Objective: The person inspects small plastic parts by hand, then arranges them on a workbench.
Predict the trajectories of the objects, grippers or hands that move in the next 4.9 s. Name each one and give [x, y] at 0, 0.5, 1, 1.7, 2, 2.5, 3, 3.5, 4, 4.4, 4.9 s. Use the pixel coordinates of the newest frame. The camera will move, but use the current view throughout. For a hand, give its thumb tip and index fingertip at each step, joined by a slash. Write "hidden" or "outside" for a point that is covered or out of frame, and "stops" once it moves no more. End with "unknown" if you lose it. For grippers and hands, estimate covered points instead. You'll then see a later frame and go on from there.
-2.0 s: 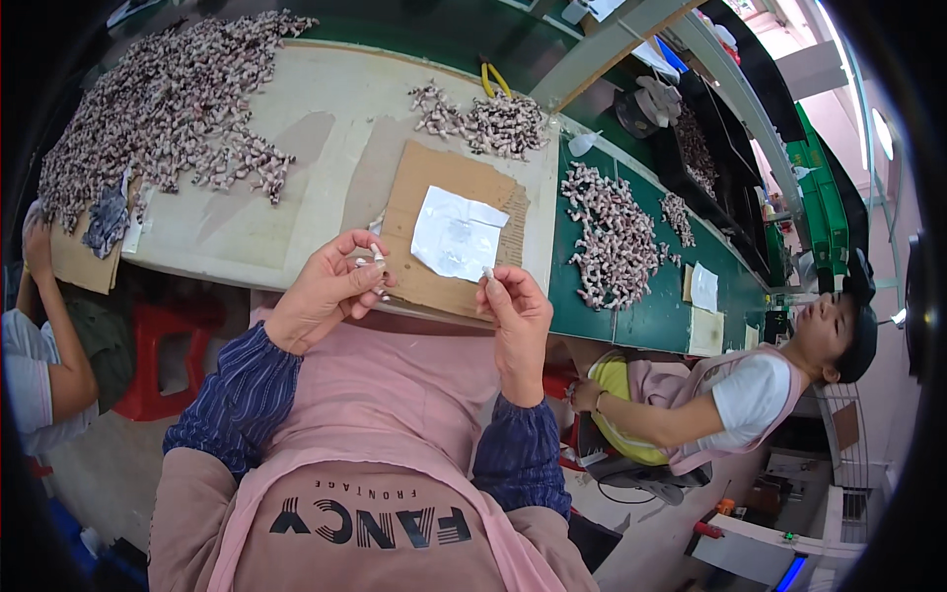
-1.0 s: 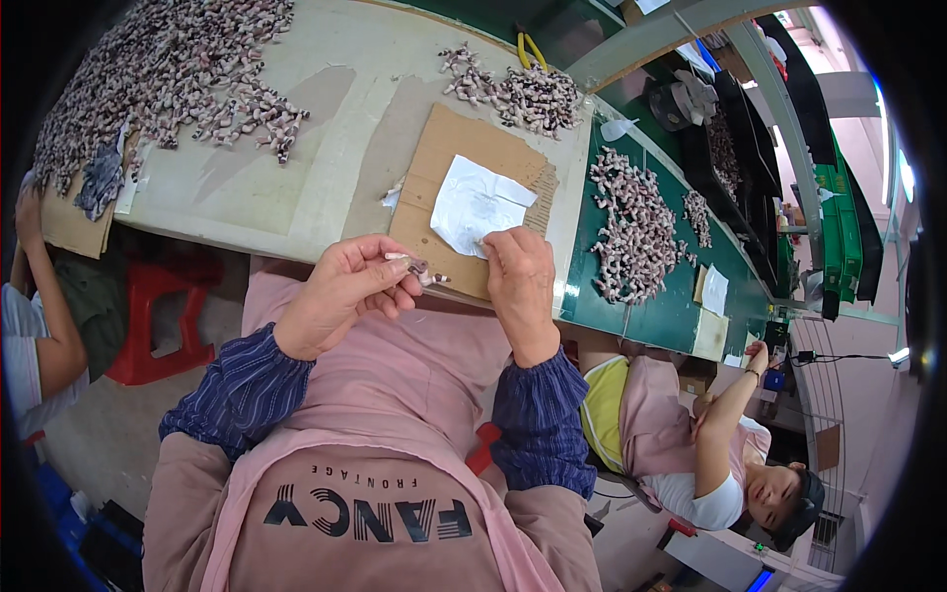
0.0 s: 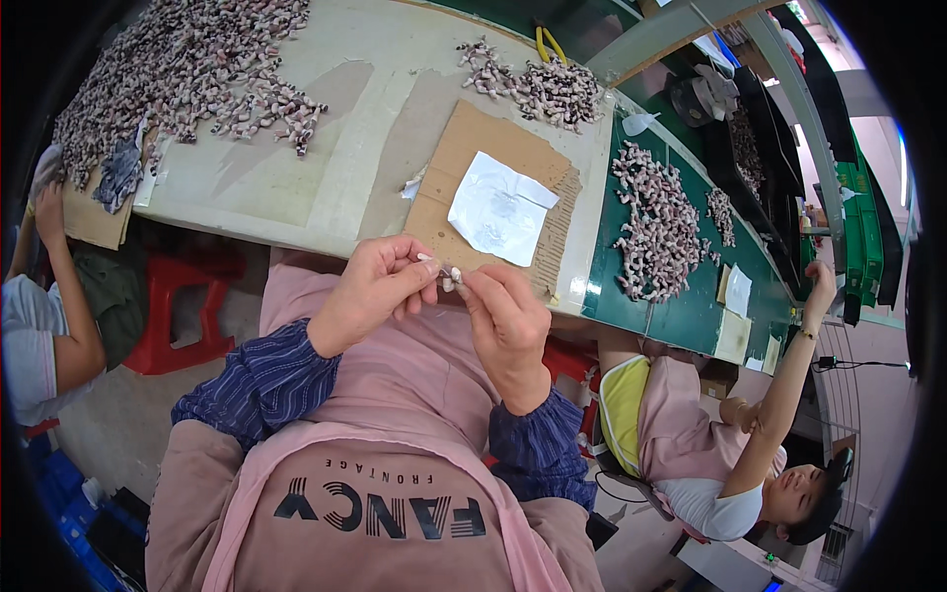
small white glue bottle: [638, 124] [638, 124] [631, 125] [565, 241] [534, 275] [531, 280] [542, 275] [650, 135] [636, 122] stops
purple and white plastic figurine: [444, 275] [427, 255] hidden hidden hidden hidden hidden hidden hidden hidden hidden
tiny white plastic part: [457, 277] [438, 256] hidden hidden hidden hidden hidden hidden hidden hidden hidden
purple and white plastic figurine: hidden hidden [312, 120] [322, 116] [324, 116] [323, 116] [322, 116] [321, 124] [326, 123] [324, 119] [476, 56]
tiny white plastic part: hidden hidden hidden hidden hidden hidden hidden hidden hidden [577, 131] [575, 157]
left hand: [433, 267]/[435, 276] [410, 235]/[416, 240] [297, 113]/[299, 105] [303, 113]/[305, 103] [305, 112]/[306, 102] unknown
right hand: [468, 288]/[471, 277] [459, 267]/[464, 254] [628, 134]/[652, 134] [560, 259]/[568, 247] [528, 286]/[536, 282] [527, 291]/[537, 289] [539, 291]/[546, 275] [641, 137]/[649, 137] [641, 125]/[652, 124] [581, 138]/[582, 128] [577, 167]/[583, 167]

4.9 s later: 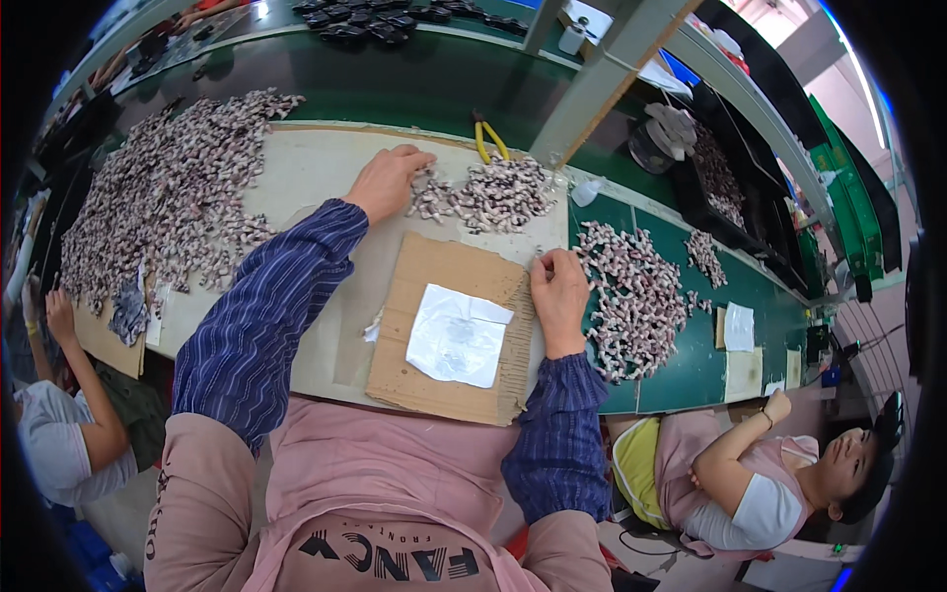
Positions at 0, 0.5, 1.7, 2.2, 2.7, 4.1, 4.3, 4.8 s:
purple and white plastic figurine: [425, 175] [401, 200] [326, 324] [338, 324] [292, 209] [305, 282] [305, 283] [323, 280]
tiny white plastic part: [539, 255] [538, 263] [538, 347] [563, 371] [565, 376] [479, 358] [472, 364] [487, 351]
left hand: [409, 172]/[422, 162] [401, 199]/[405, 191] [327, 324]/[311, 322] [337, 333]/[333, 319] [299, 215]/[292, 215] [292, 283]/[302, 267] [293, 283]/[303, 268] [315, 276]/[325, 264]
right hand: [542, 264]/[548, 262] [544, 267]/[547, 260] [551, 346]/[543, 343] [568, 377]/[572, 370] [570, 380]/[573, 375] [488, 366]/[488, 358] [483, 369]/[482, 361] [497, 358]/[496, 351]

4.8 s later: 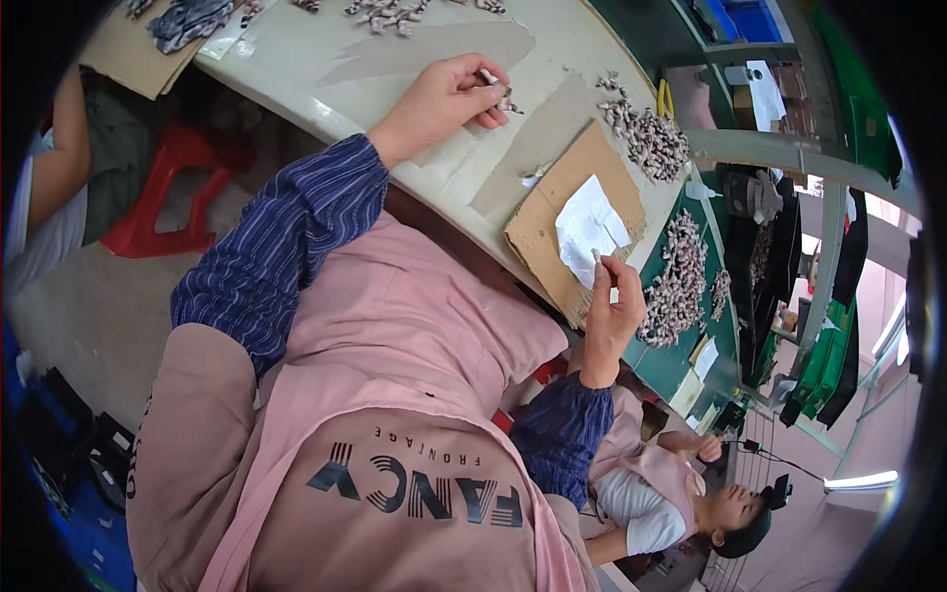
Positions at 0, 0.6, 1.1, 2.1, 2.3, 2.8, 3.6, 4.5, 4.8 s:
purple and white plastic figurine: [502, 98] [505, 100] [508, 101] [506, 106] [497, 103] [523, 170] [539, 213] [538, 224] [540, 227]
tiny white plastic part: [596, 256] [602, 267] [604, 274] [594, 286] [590, 290] [576, 255] [576, 258] [589, 260] [583, 262]
left hand: [502, 89]/[511, 85] [507, 95]/[514, 92] [510, 98]/[515, 97] [506, 103]/[512, 100] [492, 99]/[501, 95] [517, 152]/[530, 155] [525, 208]/[531, 206] [523, 220]/[524, 217] [527, 223]/[527, 221]
right hand: [602, 267]/[605, 261] [608, 279]/[610, 272] [609, 286]/[611, 280] [599, 299]/[602, 292] [594, 300]/[599, 292] [583, 266]/[588, 258] [580, 267]/[585, 260] [595, 274]/[601, 267] [593, 273]/[598, 267]

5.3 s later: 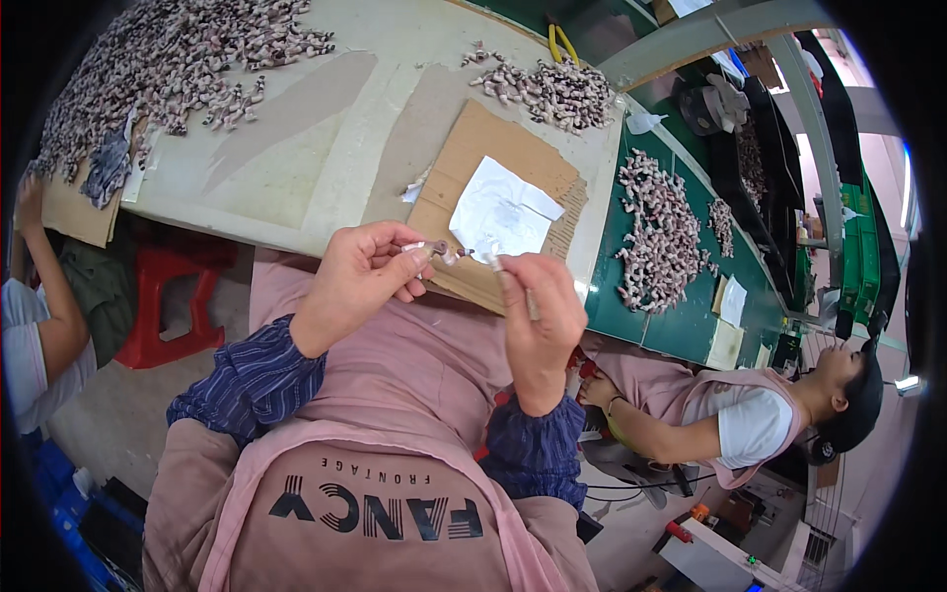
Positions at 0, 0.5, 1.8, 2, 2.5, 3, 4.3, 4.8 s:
purple and white plastic figurine: [440, 250] [441, 270] hidden hidden hidden hidden hidden hidden
tiny white plastic part: [494, 263] [459, 270] hidden hidden hidden hidden hidden hidden
purple and white plastic figurine: hidden hidden [305, 135] [299, 115] [334, 74] [331, 92] hidden [317, 78]
purple and white plastic figurine: hidden hidden hidden hidden hidden hidden [431, 64] [373, 212]
tiny white plastic part: hidden hidden hidden hidden [575, 122] [600, 197] [562, 247] [505, 252]
left hand: [421, 253]/[430, 249] [429, 262]/[436, 261] [294, 121]/[294, 128] [288, 97]/[286, 96] [311, 84]/[313, 73] [310, 121]/[322, 88] [436, 62]/[440, 57] [361, 202]/[381, 191]
right hand: [509, 271]/[514, 257] [476, 282]/[478, 266] [559, 139]/[556, 122] [553, 125]/[542, 112] [576, 133]/[576, 118] [601, 199]/[605, 195] [564, 258]/[565, 249] [514, 262]/[518, 251]

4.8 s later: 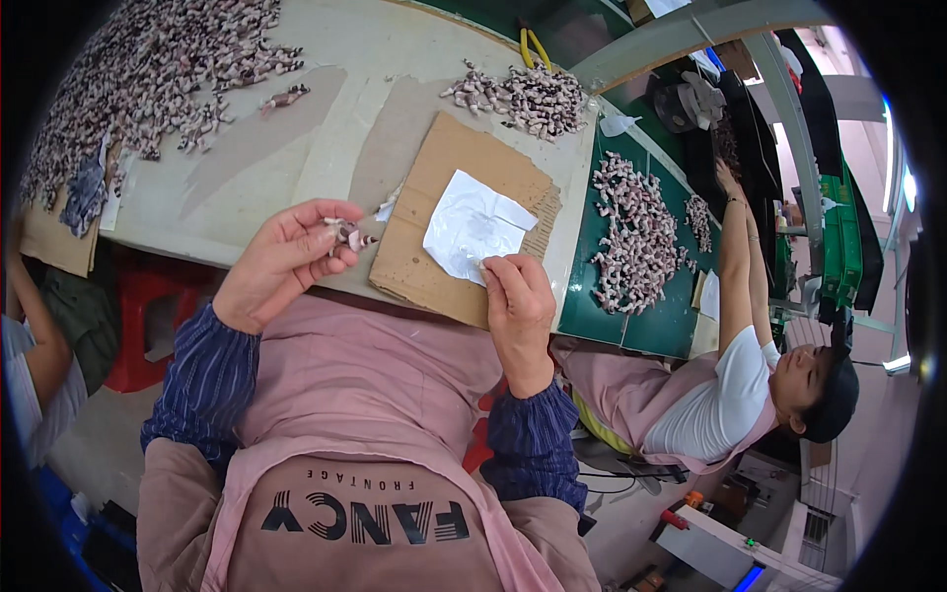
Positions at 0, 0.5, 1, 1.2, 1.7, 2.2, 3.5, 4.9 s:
purple and white plastic figurine: [348, 234] [371, 289] [405, 286] [415, 291] [419, 300] [401, 312] hidden hidden
tiny white plastic part: [481, 265] [475, 262] [475, 282] [440, 294] [429, 298] [410, 315] hidden hidden
tiny white plastic part: hidden hidden hidden hidden hidden hidden [521, 118] [566, 246]
left hand: [335, 225]/[355, 212] [359, 275]/[380, 281] [392, 284]/[402, 285] [401, 286]/[407, 291] [407, 294]/[412, 301] [395, 301]/[398, 311] [386, 97]/[391, 87] [344, 112]/[349, 113]
right hand: [490, 274]/[493, 263] [484, 270]/[486, 261] [480, 291]/[487, 279] [453, 302]/[459, 288] [443, 311]/[446, 299] [416, 325]/[424, 316] [527, 128]/[523, 116] [569, 250]/[571, 243]

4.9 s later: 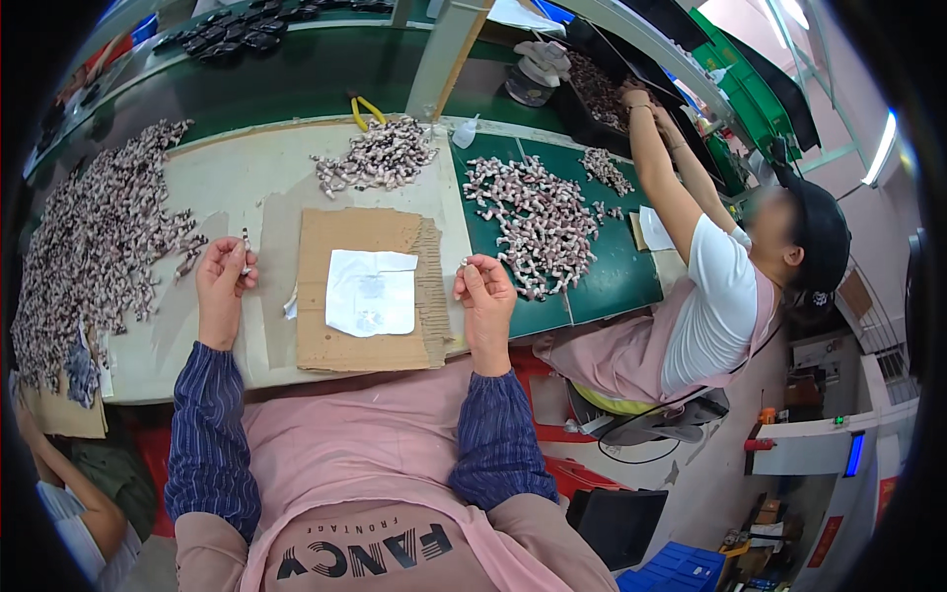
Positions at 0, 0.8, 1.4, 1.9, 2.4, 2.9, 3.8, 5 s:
purple and white plastic figurine: [243, 253] [322, 346] [289, 342] [261, 317] [243, 277] [263, 286] [268, 294] [273, 300]
tiny white plastic part: [465, 263] [334, 330] [355, 321] [419, 293] [435, 285] [415, 278] [429, 282] hidden
left hand: [239, 245]/[245, 243] [312, 334]/[318, 326] [283, 329]/[294, 316] [250, 310]/[259, 289] [235, 273]/[245, 258] [246, 280]/[254, 267] [257, 294]/[268, 284] [262, 300]/[272, 290]
right hand: [468, 265]/[469, 259] [346, 342]/[345, 330] [370, 332]/[372, 322] [422, 300]/[425, 291] [439, 297]/[442, 289] [424, 287]/[427, 280] [441, 288]/[443, 278] [379, 157]/[378, 152]

